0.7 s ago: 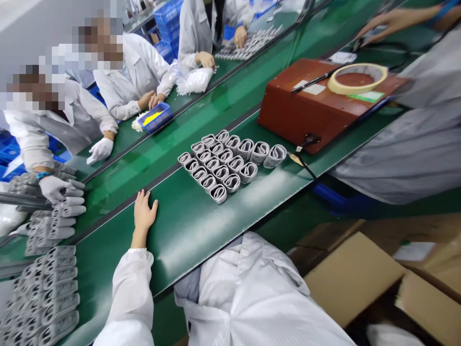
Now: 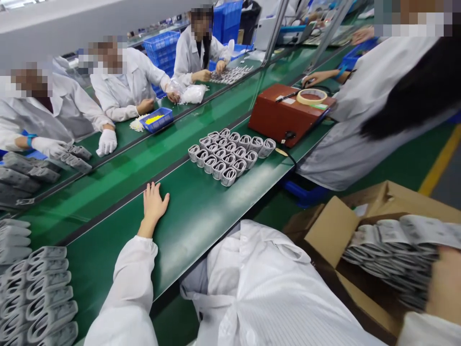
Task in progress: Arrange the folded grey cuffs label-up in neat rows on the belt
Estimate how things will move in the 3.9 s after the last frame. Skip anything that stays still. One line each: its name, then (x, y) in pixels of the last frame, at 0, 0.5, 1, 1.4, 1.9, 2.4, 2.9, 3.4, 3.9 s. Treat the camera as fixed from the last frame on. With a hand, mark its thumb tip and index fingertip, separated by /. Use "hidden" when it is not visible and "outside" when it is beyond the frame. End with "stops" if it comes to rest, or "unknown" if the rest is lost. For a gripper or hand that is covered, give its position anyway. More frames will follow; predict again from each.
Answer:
batch of folded grey cuffs: hidden hidden (191, 200) (161, 210) (164, 208) (170, 210) (182, 212) (186, 212) (186, 211)
left hand: (167, 193)/(160, 183) (170, 195)/(163, 185) (160, 191)/(158, 184) (113, 192)/(128, 185) (133, 192)/(136, 188) (136, 199)/(133, 194) (136, 224)/(134, 218) (167, 248)/(164, 248) (171, 232)/(161, 227)

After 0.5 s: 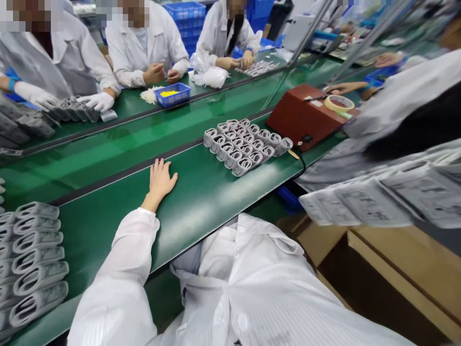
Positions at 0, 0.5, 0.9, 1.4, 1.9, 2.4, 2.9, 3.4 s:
batch of folded grey cuffs: hidden (232, 166) (170, 183) (168, 184) (175, 186) (189, 190) (192, 191) (194, 190)
left hand: (175, 172)/(169, 161) (167, 166)/(164, 159) (116, 156)/(133, 154) (138, 161)/(141, 158) (141, 168)/(137, 163) (142, 193)/(137, 188) (171, 222)/(164, 222) (176, 207)/(164, 202)

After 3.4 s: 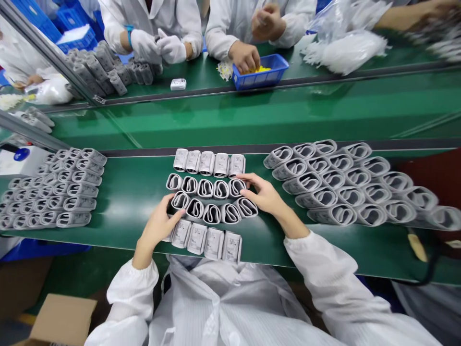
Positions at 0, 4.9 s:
left hand: (183, 208)/(177, 195) (185, 165)/(182, 158)

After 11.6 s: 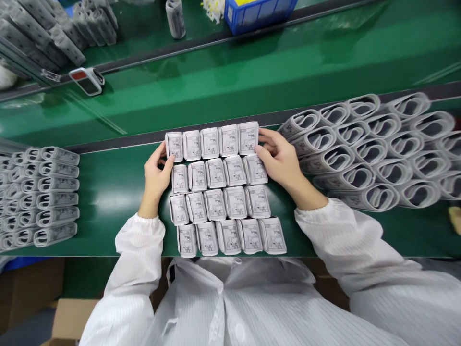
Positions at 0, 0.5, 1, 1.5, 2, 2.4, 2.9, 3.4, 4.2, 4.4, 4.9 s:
right hand: (252, 147)/(253, 129) (253, 146)/(252, 130) (255, 147)/(253, 128) (255, 147)/(252, 128) (254, 147)/(252, 128) (253, 147)/(251, 128) (254, 147)/(252, 128) (254, 147)/(251, 128) (259, 144)/(250, 128) stops

